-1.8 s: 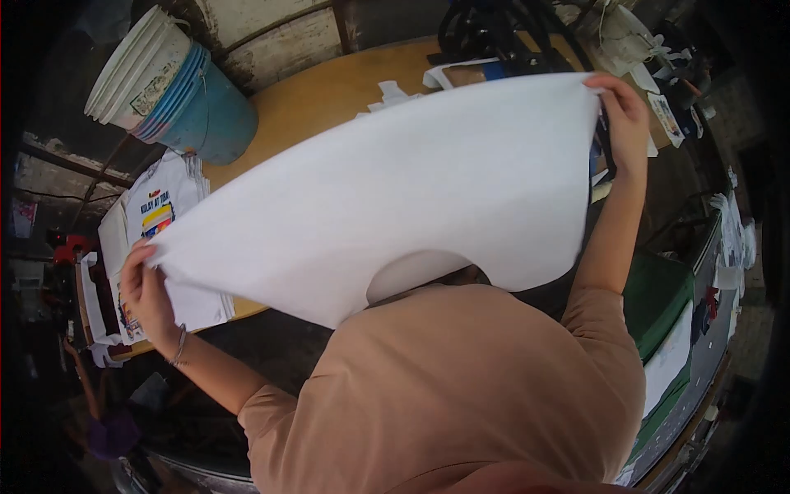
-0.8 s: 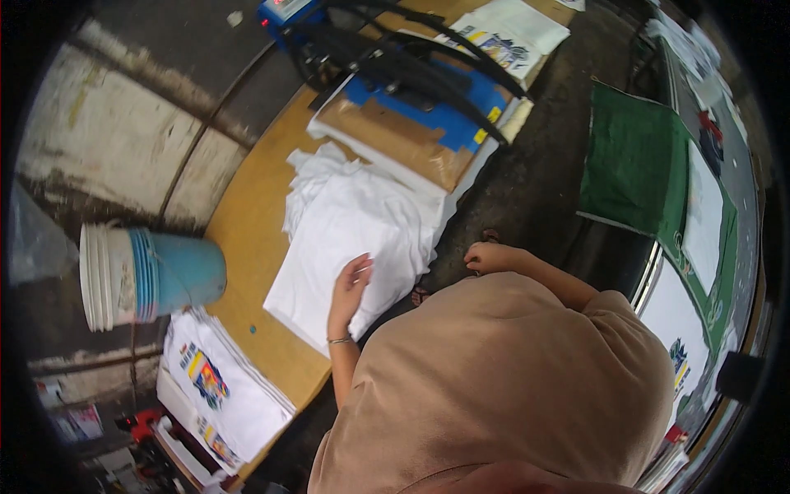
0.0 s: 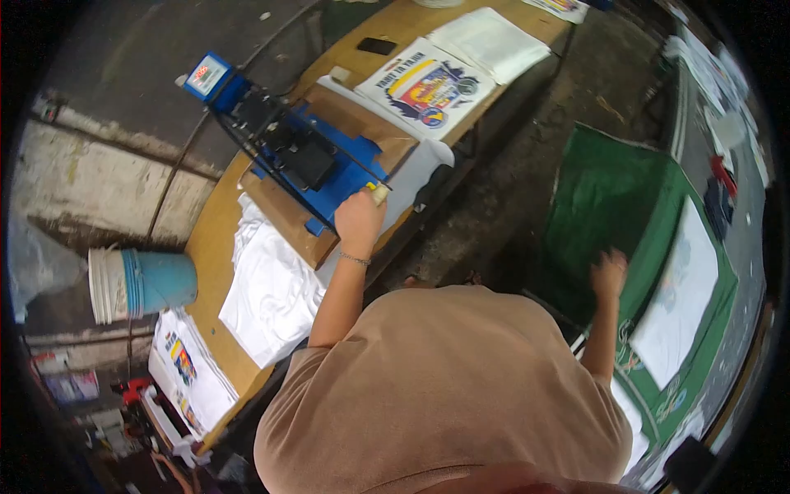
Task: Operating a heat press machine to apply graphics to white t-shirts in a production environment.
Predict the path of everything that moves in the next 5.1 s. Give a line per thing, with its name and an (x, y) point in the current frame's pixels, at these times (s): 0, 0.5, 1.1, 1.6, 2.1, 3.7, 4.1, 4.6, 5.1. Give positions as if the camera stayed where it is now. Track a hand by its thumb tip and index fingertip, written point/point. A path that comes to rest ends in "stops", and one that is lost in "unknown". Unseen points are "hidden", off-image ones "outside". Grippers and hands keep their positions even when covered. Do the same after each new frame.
left hand: (386, 201)/(368, 200) (385, 202)/(374, 206) (383, 199)/(370, 207) (384, 197)/(369, 207) (384, 198)/(369, 207) (376, 194)/(362, 195) (377, 196)/(364, 195) (383, 194)/(370, 184) (384, 192)/(371, 184)
right hand: (592, 269)/(603, 255) (629, 254)/(645, 241) (637, 232)/(647, 217) stops

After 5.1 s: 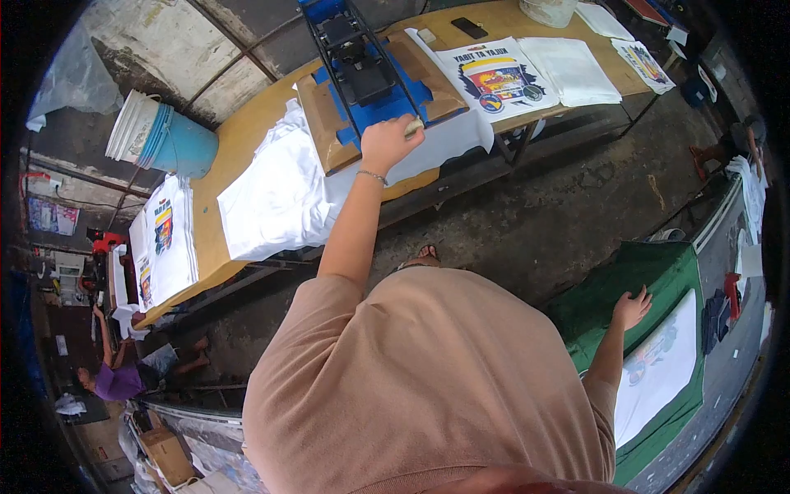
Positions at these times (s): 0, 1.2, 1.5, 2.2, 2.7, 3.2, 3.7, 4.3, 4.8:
blue heat press with lever handle: (368, 84) (368, 84) (369, 84) (369, 84) (369, 83) (368, 83) (376, 86) (388, 98) (392, 96)
left hand: (420, 131)/(411, 122) (419, 129)/(411, 121) (418, 130)/(411, 121) (421, 131)/(410, 124) (422, 131)/(409, 126) (422, 131)/(409, 126) (414, 127)/(398, 114) (404, 124)/(389, 116) (404, 123)/(391, 118)

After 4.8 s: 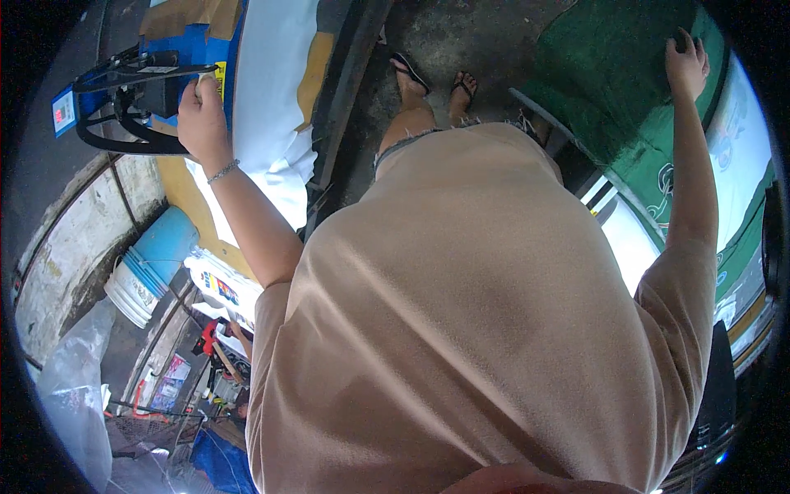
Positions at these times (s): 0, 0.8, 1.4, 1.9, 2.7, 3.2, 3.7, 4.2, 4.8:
blue heat press with lever handle: (173, 82) (170, 80) (171, 80) (161, 83) (157, 87) (153, 90) (149, 105) (161, 91) (165, 84)
left hand: (208, 79)/(204, 82) (206, 80)/(204, 84) (210, 76)/(204, 84) (211, 78)/(204, 83) (207, 74)/(213, 87) (210, 73)/(217, 78) (227, 74)/(224, 83) (244, 95)/(235, 93) (253, 99)/(229, 101)

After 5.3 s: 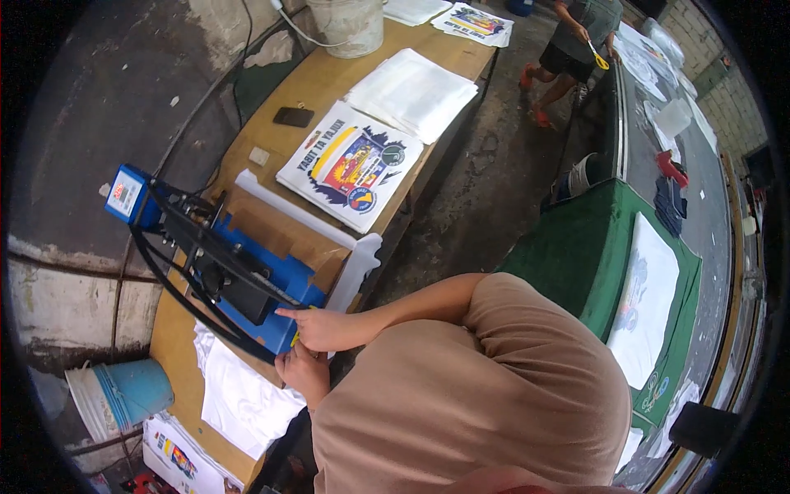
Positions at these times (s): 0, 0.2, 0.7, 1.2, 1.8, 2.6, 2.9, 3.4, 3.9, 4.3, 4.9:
blue heat press with lever handle: (253, 284) (251, 285) (249, 283) (250, 283) (250, 285) (246, 285) (245, 285) (247, 285) (236, 293) (193, 286) (193, 286)
left hand: (320, 345)/(304, 345) (317, 345)/(303, 345) (313, 343)/(298, 340) (313, 340)/(299, 343) (312, 342)/(299, 344) (328, 335)/(315, 337) (321, 333)/(316, 336) (319, 335)/(317, 337) (314, 347)/(303, 345) (233, 437)/(204, 440) (238, 443)/(230, 445)
right hand: (312, 338)/(317, 336) (308, 338)/(314, 337) (303, 334)/(305, 332) (306, 334)/(309, 332) (308, 337)/(311, 334) (323, 324)/(321, 322) (323, 323)/(323, 321) (323, 323)/(326, 319) (314, 330)/(314, 325) (311, 256)/(307, 230) (314, 258)/(324, 239)

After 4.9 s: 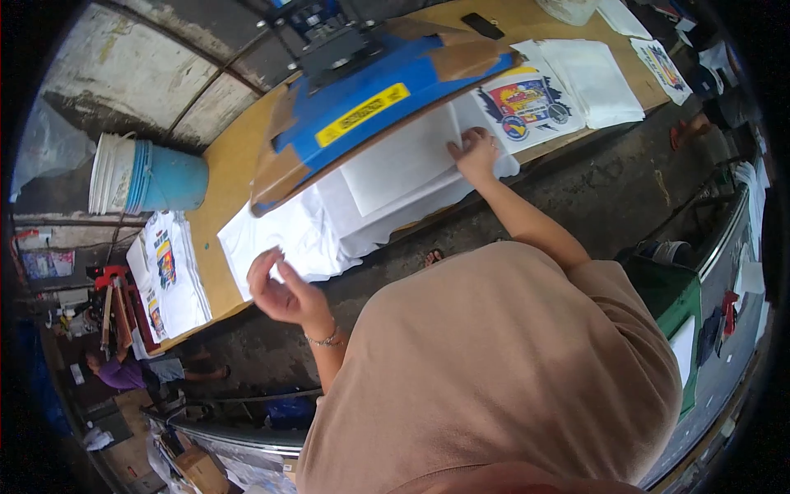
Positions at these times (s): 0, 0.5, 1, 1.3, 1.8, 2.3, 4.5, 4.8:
white t-shirt with colorful graphic: (407, 204) (407, 204) (407, 204) (407, 204) (415, 158) (391, 450) (491, 479) (488, 471)
white transfer paper sheet: (407, 167) (576, 61) (592, 78) stops
left hand: (279, 263)/(269, 260) (435, 205)/(433, 200) (505, 193)/(505, 183) (469, 228)/(450, 227) (313, 249)/(322, 243) (332, 404)/(336, 400) (553, 436)/(560, 433) (552, 415)/(559, 419)
right hand: (453, 143)/(470, 135) (607, 97)/(610, 96) (624, 97)/(631, 96) (628, 102)/(643, 111) (518, 139)/(505, 147) (508, 81)/(467, 102) (402, 477)/(399, 476) (390, 467)/(391, 473)

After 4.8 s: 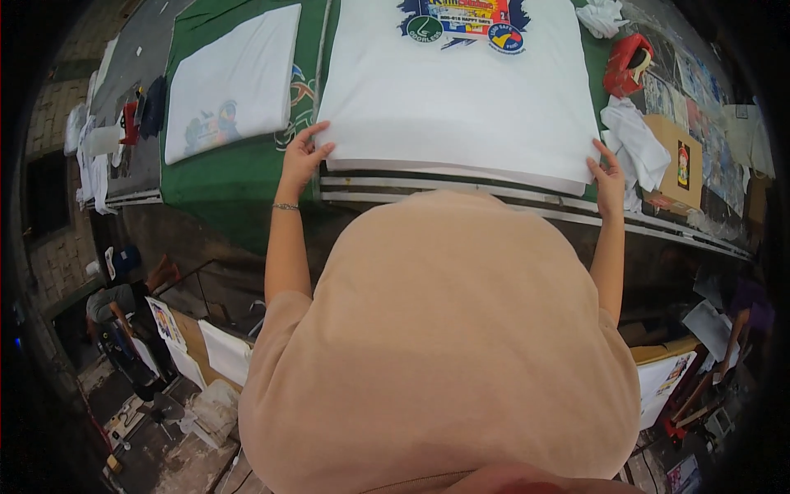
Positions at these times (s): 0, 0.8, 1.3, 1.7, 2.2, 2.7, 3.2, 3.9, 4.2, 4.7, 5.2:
plain white t-shirt: (511, 402) (511, 402) (511, 402) (511, 402) (498, 374) (509, 400) (493, 420) (383, 424) (390, 401) (392, 383) (385, 408)
left hand: (334, 148)/(329, 128) (388, 108)/(372, 82) (418, 124)/(419, 92) (590, 228)/(601, 221) (596, 364)/(599, 364) (552, 406)/(557, 405) (535, 428)/(536, 427) (474, 444)/(477, 447) (459, 446)/(461, 446) (468, 402)/(462, 389) (461, 427)/(459, 423)
right hand: (587, 162)/(593, 144) (554, 125)/(573, 109) (552, 223)/(572, 216) (526, 380)/(527, 385) (436, 416)/(434, 420) (440, 431)/(437, 432) (390, 421)/(385, 420) (271, 408)/(266, 405) (293, 420)/(285, 423) (304, 378)/(311, 365) (304, 404)/(307, 402)

